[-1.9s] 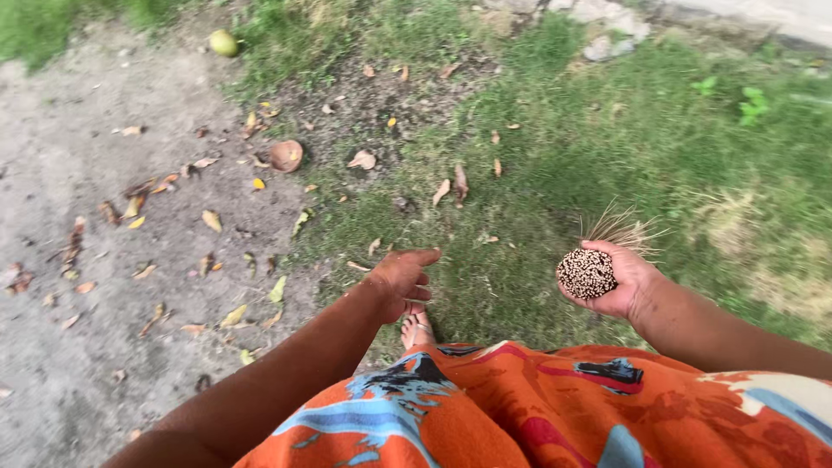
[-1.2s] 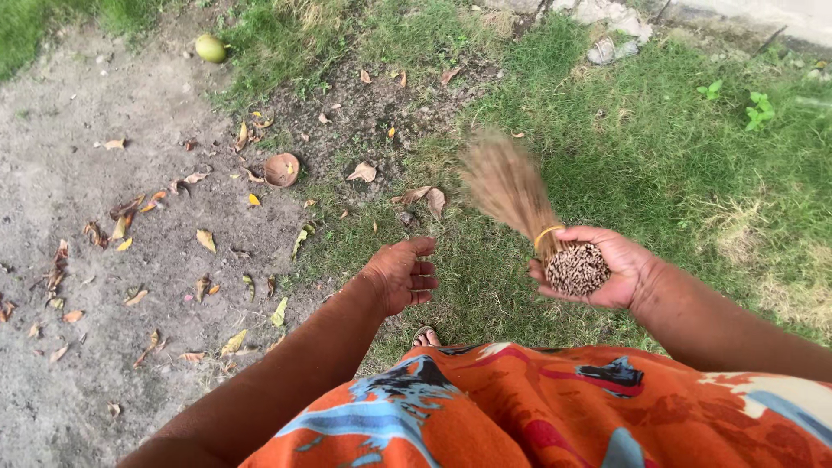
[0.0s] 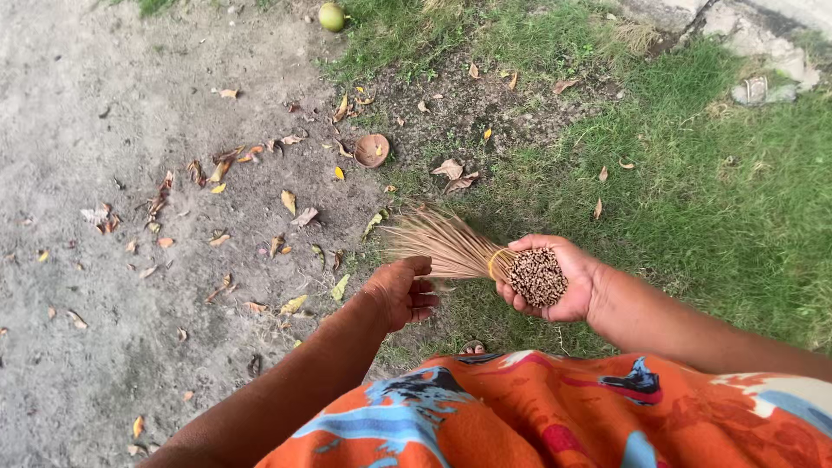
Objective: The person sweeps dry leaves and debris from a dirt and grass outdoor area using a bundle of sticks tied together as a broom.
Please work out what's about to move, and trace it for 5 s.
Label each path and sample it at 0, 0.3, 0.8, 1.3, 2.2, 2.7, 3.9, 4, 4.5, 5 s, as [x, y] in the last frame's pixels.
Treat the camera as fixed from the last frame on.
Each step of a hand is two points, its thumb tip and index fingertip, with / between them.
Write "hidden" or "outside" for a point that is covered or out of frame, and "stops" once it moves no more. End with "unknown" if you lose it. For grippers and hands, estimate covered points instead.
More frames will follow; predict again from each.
stick broom with yellow band: [481, 257] [558, 218] [658, 194] outside outside [703, 75] outside outside outside outside
left hand: [429, 260]/[433, 270] [465, 248]/[464, 255] [525, 194]/[520, 206] [636, 147]/[631, 162] [647, 116]/[639, 132] [617, 90]/[612, 109] outside outside outside outside
right hand: [514, 245]/[502, 269] [609, 227]/[580, 242] [688, 177]/[670, 192] outside outside/[818, 101] [766, 69]/[730, 95] outside outside outside outside

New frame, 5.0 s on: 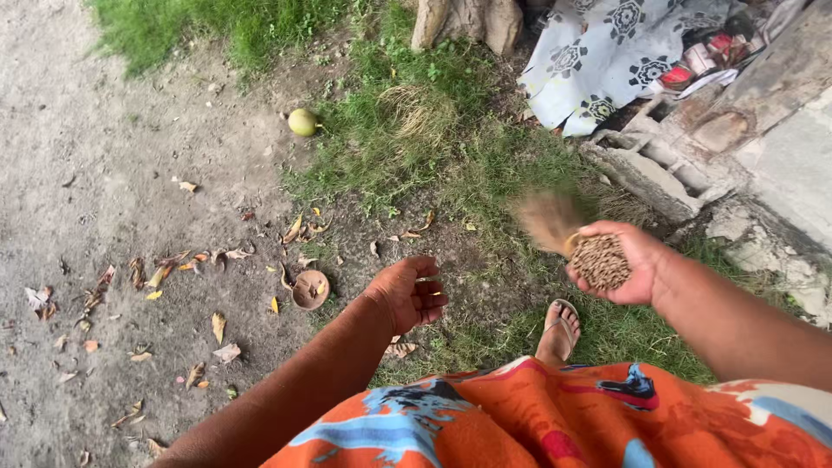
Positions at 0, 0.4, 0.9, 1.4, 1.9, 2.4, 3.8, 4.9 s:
stick broom with yellow band: [575, 242] [591, 171] [634, 85] [602, 62] [587, 28] [597, 7] [639, 29] [540, 49]
left hand: [431, 259]/[437, 271] [523, 182]/[525, 196] [526, 146]/[528, 159] [485, 82]/[489, 96] [494, 53]/[500, 69] [508, 49]/[512, 64] [543, 49]/[546, 64] [493, 92]/[498, 104]
right hand: [587, 228]/[577, 244] [646, 175]/[617, 198] [658, 106]/[650, 120] [604, 75]/[603, 93] [626, 33]/[611, 55] outside/[635, 22] [677, 37]/[666, 57] [593, 26]/[581, 57]

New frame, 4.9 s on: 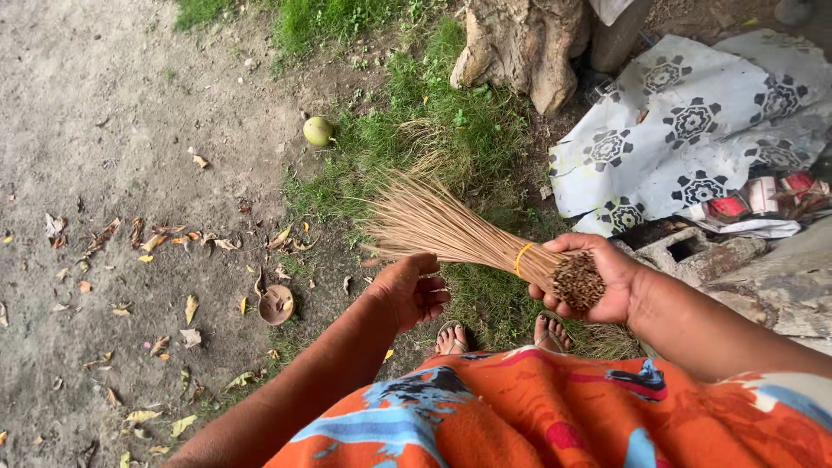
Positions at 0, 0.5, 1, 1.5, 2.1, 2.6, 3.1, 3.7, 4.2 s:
stick broom with yellow band: [487, 244] [512, 212] [507, 206] [449, 271] [460, 327] [322, 340] [312, 375] [283, 350] [350, 234]
left hand: [434, 258]/[442, 266] [417, 268]/[426, 274] [449, 273]/[459, 278] [439, 280]/[468, 291] [452, 320]/[470, 326] [357, 366]/[365, 368] [281, 369]/[298, 374] [271, 334]/[284, 341] [339, 239]/[350, 243]
right hand: [551, 247]/[530, 271] [521, 203]/[519, 219] [537, 212]/[527, 234] [497, 246]/[486, 275] [504, 226]/[514, 232] [468, 264]/[473, 267] [443, 262]/[446, 267] [429, 263]/[435, 267] [399, 171]/[405, 176]

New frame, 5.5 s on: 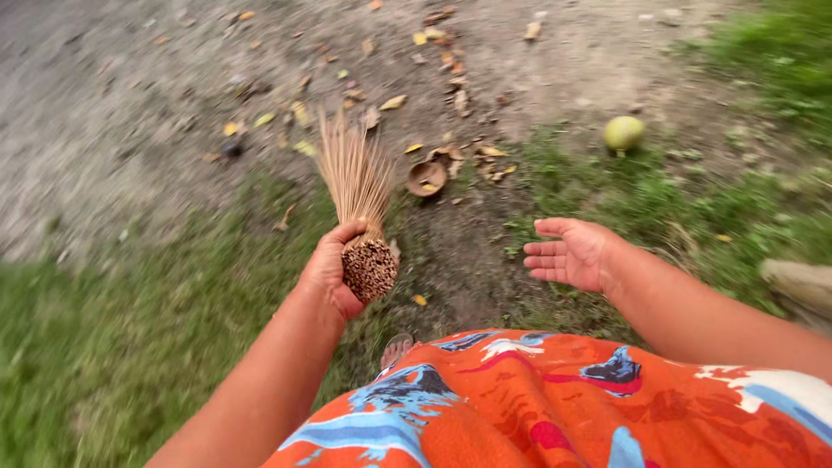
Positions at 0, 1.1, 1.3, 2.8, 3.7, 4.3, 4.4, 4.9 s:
stick broom with yellow band: [360, 212] [379, 278] [384, 233] [220, 188] [311, 92] [300, 112] [281, 99] [365, 82]
left hand: [362, 223]/[375, 231] [367, 253]/[384, 257] [359, 237]/[379, 246] [210, 170]/[224, 172] [319, 121]/[336, 128] [269, 124]/[283, 112] [258, 113]/[275, 101] [363, 77]/[375, 85]
right hand: [540, 225]/[535, 232] [498, 229]/[497, 237] [501, 228]/[499, 236] [360, 130]/[366, 141] [410, 63]/[413, 77] [418, 50]/[420, 66] [414, 51]/[415, 67] [449, 32]/[451, 49]

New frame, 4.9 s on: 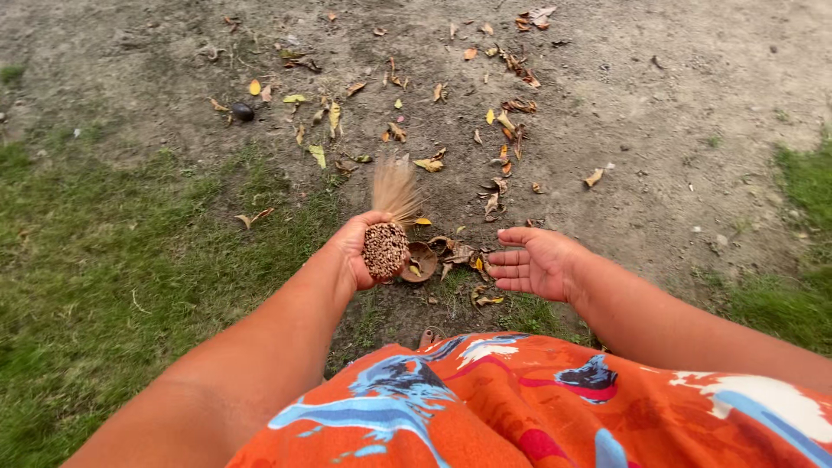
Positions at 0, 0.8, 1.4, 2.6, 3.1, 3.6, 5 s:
stick broom with yellow band: [390, 221] [117, 237] [188, 115] [45, 97] outside outside outside
left hand: [390, 215]/[399, 229] [154, 216]/[172, 224] [178, 131]/[200, 150] [80, 84]/[95, 92] outside outside outside
right hand: [504, 233]/[498, 238] [380, 172]/[380, 180] [289, 135]/[296, 148] [222, 47]/[229, 62] outside outside outside

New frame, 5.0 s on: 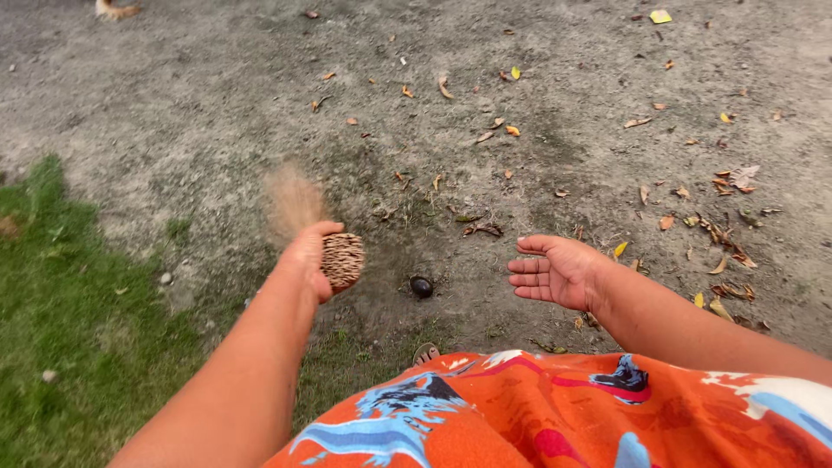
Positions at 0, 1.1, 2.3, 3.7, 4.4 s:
stick broom with yellow band: [318, 231] [321, 153] [301, 29] outside outside
left hand: [343, 223]/[349, 234] [344, 144]/[349, 152] [271, 37]/[286, 51] outside outside
right hand: [524, 241]/[519, 248] [498, 119]/[494, 129] [373, 36]/[375, 50] outside outside

